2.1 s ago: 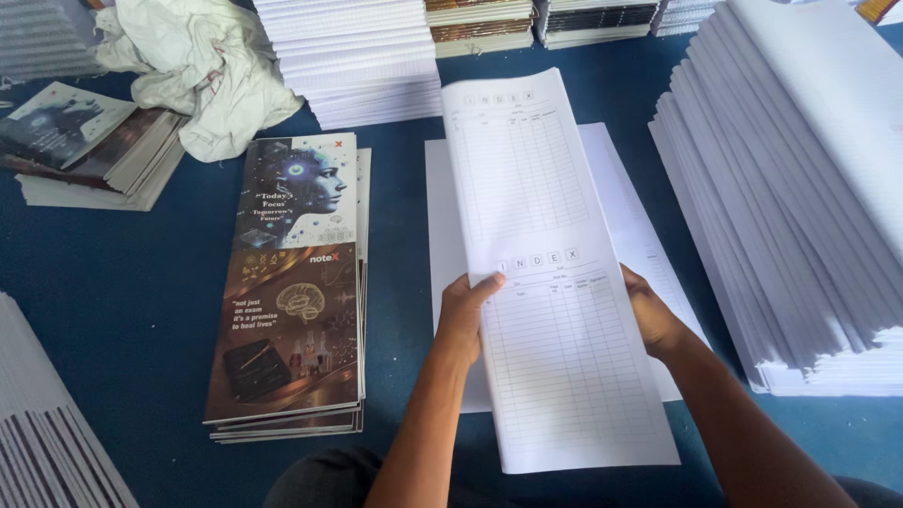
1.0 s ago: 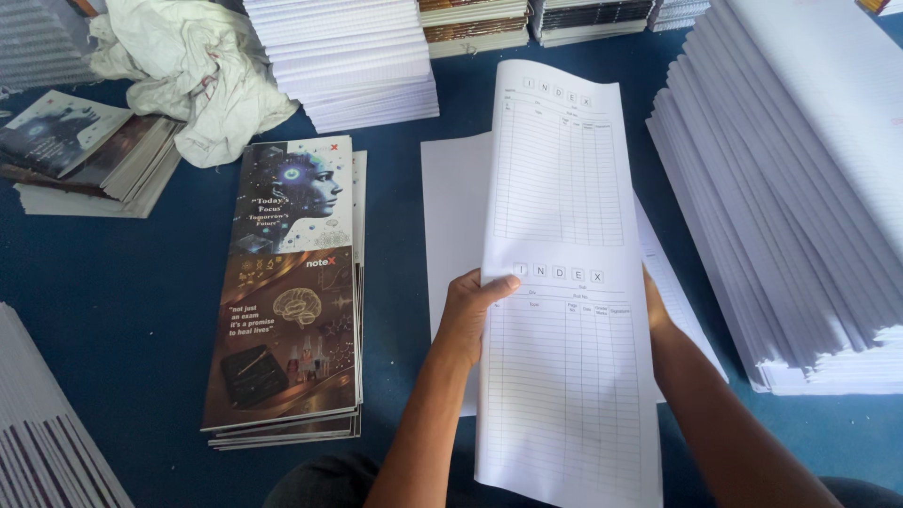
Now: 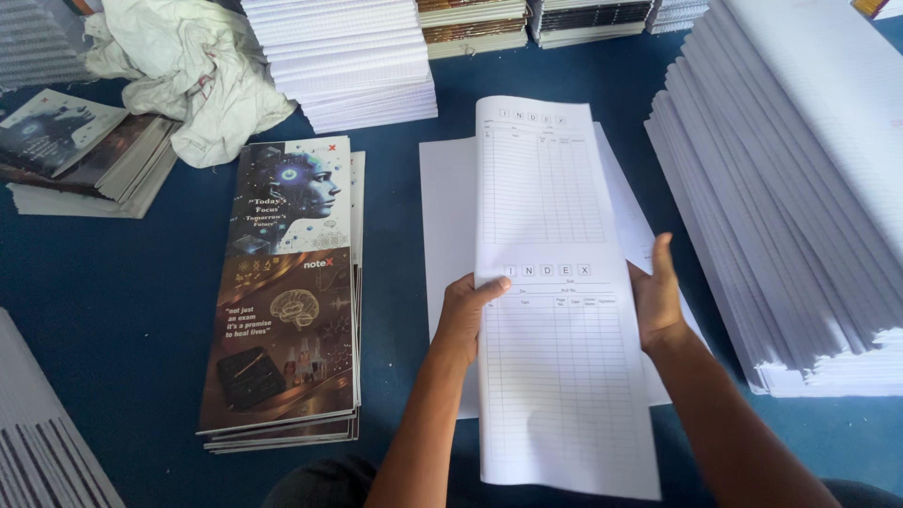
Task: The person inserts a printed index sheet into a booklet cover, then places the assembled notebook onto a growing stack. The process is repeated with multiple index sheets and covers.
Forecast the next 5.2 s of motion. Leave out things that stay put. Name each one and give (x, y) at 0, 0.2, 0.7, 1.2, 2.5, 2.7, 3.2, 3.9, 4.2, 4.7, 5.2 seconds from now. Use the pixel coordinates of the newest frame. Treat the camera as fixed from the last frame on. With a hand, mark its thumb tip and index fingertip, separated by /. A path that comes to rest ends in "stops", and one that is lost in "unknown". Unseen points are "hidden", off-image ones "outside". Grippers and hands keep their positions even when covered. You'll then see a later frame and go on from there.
folded page bundle with printed index: (553, 282) (551, 280) (545, 308) (562, 291) (560, 293) (562, 294) (562, 293) (560, 296) (560, 296) (572, 292) (617, 271)
glossy noteX notebook cover: (284, 272) (284, 272) (284, 272) (284, 272) (284, 272) (284, 272) (282, 275) (325, 271) (388, 261) (468, 269) (465, 277)
left hand: (508, 282)/(511, 280) (508, 281)/(512, 278) (506, 309)/(509, 311) (524, 323)/(520, 317) (470, 305)/(462, 321) (403, 295)/(392, 303) (376, 318)/(322, 289) (391, 293)/(384, 287) (443, 283)/(435, 273) (528, 296)/(514, 282) (525, 301)/(515, 294)
right hand: (657, 246)/(602, 265) (588, 262)/(591, 262) (568, 300)/(580, 299) (585, 277)/(596, 273) (581, 307)/(593, 293) (583, 306)/(593, 295) (585, 306)/(596, 296) (580, 306)/(592, 294) (579, 307)/(591, 294) (587, 301)/(597, 283) (642, 276)/(656, 261)

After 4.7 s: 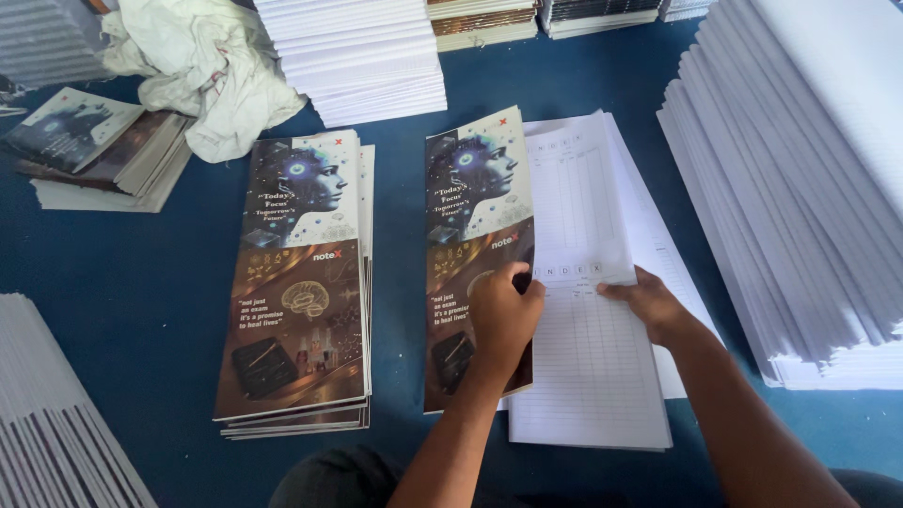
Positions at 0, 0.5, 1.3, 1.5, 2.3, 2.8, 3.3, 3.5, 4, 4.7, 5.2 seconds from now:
folded page bundle with printed index: (581, 279) (626, 257) (594, 255) (589, 262) (602, 273) (610, 236) (616, 193) hidden hidden hidden hidden
glossy noteX notebook cover: (478, 254) (476, 263) (476, 252) (487, 248) (517, 264) (532, 254) (546, 254) (545, 255) (544, 252) stops
left hand: (538, 283)/(524, 269) (535, 288)/(525, 281) (537, 280)/(527, 273) (546, 276)/(536, 272) (493, 273)/(480, 266) (476, 284)/(456, 261) (481, 287)/(476, 258) stops
right hand: (596, 288)/(606, 271) (651, 261)/(665, 247) (618, 261)/(625, 248) (605, 267)/(608, 256) (588, 280)/(591, 266) (594, 267)/(591, 256) (599, 266)/(594, 252) (599, 268)/(592, 249) (591, 270)/(586, 252) (584, 272)/(585, 260) (594, 271)/(589, 264)

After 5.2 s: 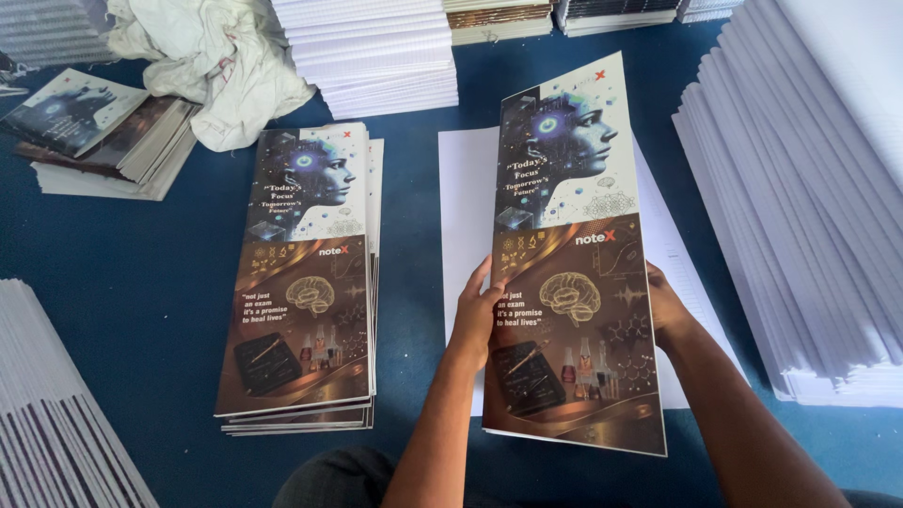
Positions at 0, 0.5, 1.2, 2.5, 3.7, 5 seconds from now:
glossy noteX notebook cover: (571, 248) (570, 248) (560, 253) (557, 265) (557, 263) outside
left hand: (500, 287)/(494, 257) (514, 288)/(494, 249) (510, 303)/(494, 248) (515, 298)/(502, 272) (506, 314)/(500, 276) outside
right hand: (612, 275)/(607, 267) (612, 281)/(607, 270) (605, 274)/(594, 270) (593, 313)/(587, 313) (591, 309)/(589, 309) (11, 395)/(29, 375)

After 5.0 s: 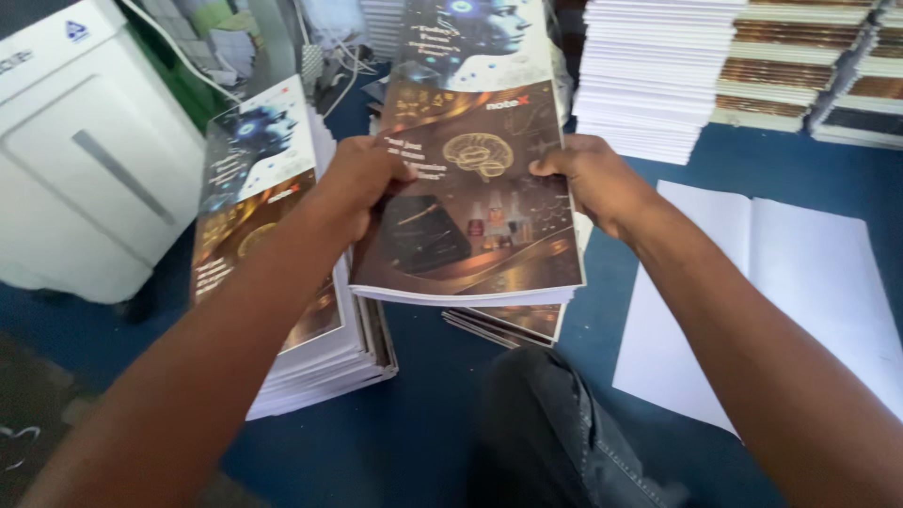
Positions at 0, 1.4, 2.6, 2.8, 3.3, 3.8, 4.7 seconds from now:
glossy noteX notebook cover: (473, 120) (257, 215) (266, 221) (266, 221) (270, 225) (267, 207) (290, 194)
left hand: (408, 170)/(414, 159) (218, 267)/(221, 255) (228, 286)/(219, 243) (233, 286)/(218, 245) (236, 290)/(225, 249) (281, 213)/(273, 191) (640, 244)/(648, 247)
right hand: (538, 164)/(530, 164) (320, 247)/(325, 243) (328, 261)/(349, 246) (323, 262)/(335, 217) (321, 264)/(333, 224) (384, 213)/(403, 182) (692, 292)/(701, 271)

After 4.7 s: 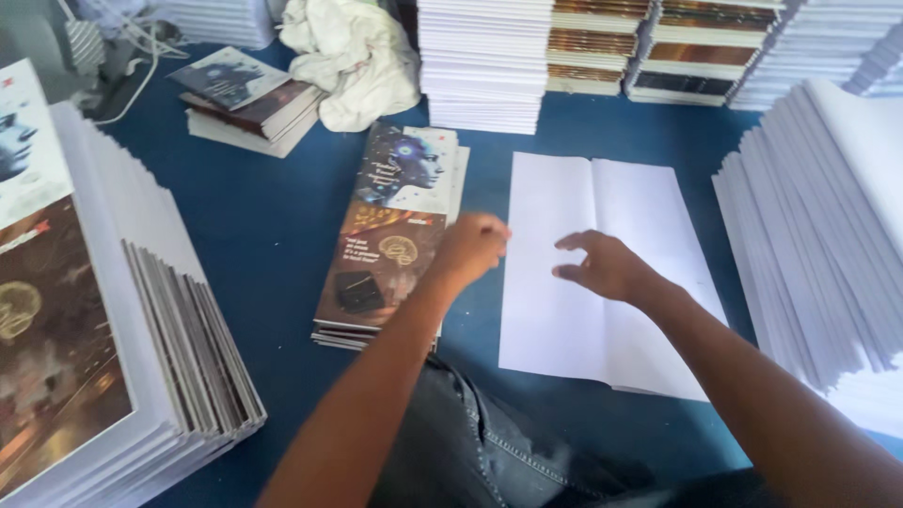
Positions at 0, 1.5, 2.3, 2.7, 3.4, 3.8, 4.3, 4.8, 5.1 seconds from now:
white printed index sheet: (600, 268) (615, 249) (613, 245) (610, 245) (605, 255) stops
folded bundle of ruled pages: (872, 155) (872, 155) (872, 155) (872, 155) (872, 155) (872, 155) outside outside outside
left hand: (501, 234)/(509, 235) (539, 292)/(540, 312) (521, 280)/(520, 286) (533, 274)/(524, 289) (528, 294)/(521, 304) stops
right hand: (556, 272)/(560, 248) (561, 336)/(559, 322) (568, 323)/(590, 330) (567, 319)/(589, 323) (616, 299)/(618, 286) (753, 234)/(769, 217) (863, 250)/(889, 224) (873, 248)/(892, 230) (863, 261)/(882, 243)

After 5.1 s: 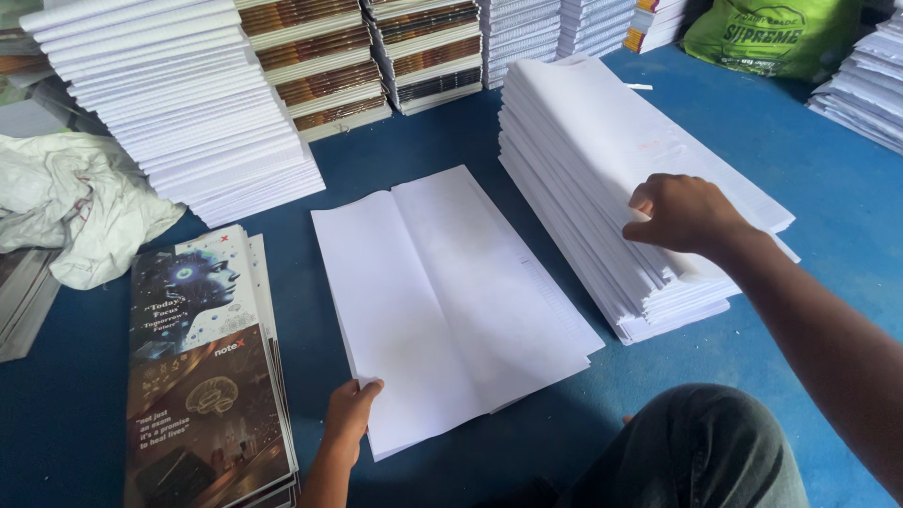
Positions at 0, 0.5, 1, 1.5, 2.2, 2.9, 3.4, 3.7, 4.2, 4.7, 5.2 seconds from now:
white printed index sheet: (437, 306) (439, 303) (443, 300) (438, 298) (433, 300) (416, 303) (447, 290) (477, 293) (462, 294) (448, 286) (435, 293)
folded bundle of ruled pages: (632, 144) (633, 155) (627, 161) (622, 162) (526, 201) (480, 265) (500, 267) (493, 219) hidden hidden hidden
left hand: (379, 381)/(382, 392) (379, 380)/(382, 390) (377, 378)/(380, 390) (371, 373)/(378, 382) (368, 363)/(369, 377) (396, 347)/(392, 332) (401, 326)/(413, 330) (431, 351)/(421, 335) (415, 346)/(393, 337) (392, 323)/(400, 324) (372, 315)/(384, 309)
right hand: (631, 236)/(640, 211) (641, 195)/(675, 174) (648, 184)/(695, 189) (658, 162)/(677, 162) (562, 203)/(571, 175) (511, 262)/(516, 242) (515, 278)/(525, 266) (511, 280)/(530, 266) (494, 277)/(492, 270) (477, 260)/(472, 264) (469, 266)/(464, 260)

